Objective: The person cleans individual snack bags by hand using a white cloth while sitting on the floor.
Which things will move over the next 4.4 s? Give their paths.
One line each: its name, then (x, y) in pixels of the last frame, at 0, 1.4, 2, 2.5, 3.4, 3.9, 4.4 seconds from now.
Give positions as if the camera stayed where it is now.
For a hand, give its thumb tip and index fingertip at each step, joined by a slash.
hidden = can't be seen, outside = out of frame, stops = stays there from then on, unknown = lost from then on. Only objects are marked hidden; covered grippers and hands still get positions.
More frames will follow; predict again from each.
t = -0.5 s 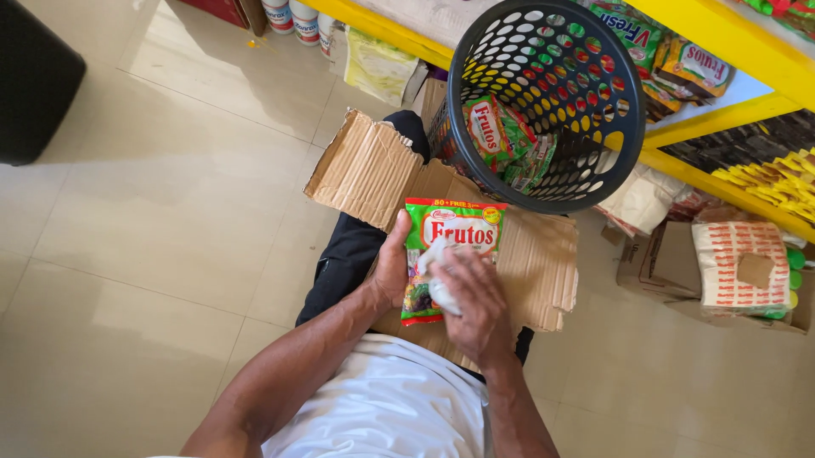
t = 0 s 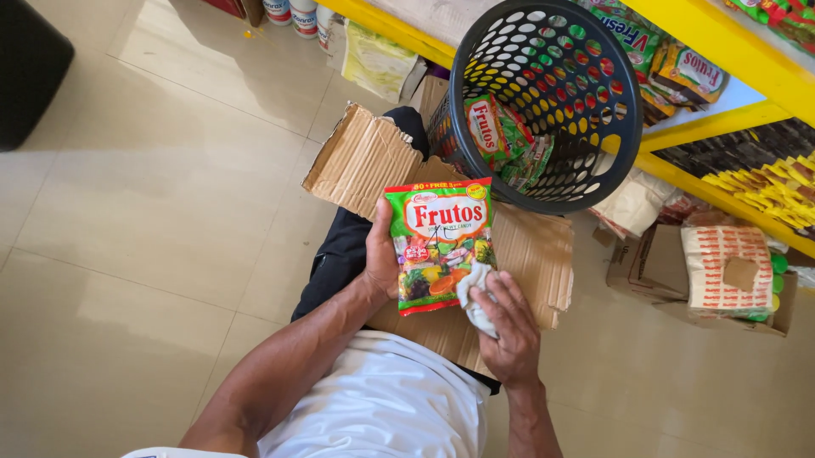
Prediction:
green Frutos candy bag: (441, 246) (451, 260) (454, 266) (461, 276) (459, 268) stops
white cloth: (478, 298) (464, 278) (447, 286) (490, 259) (458, 291) (498, 266) (492, 264)
left hand: (382, 201)/(438, 207) (412, 213)/(456, 227) (417, 216)/(461, 233) (437, 232)/(470, 247) (430, 225)/(466, 239) (445, 238)/(472, 251) (439, 235)/(467, 245)
right hand: (477, 315)/(472, 290) (456, 294)/(461, 269) (438, 303)/(438, 276) (480, 272)/(491, 246) (447, 309)/(448, 285) (483, 280)/(497, 254) (478, 277)/(489, 251)

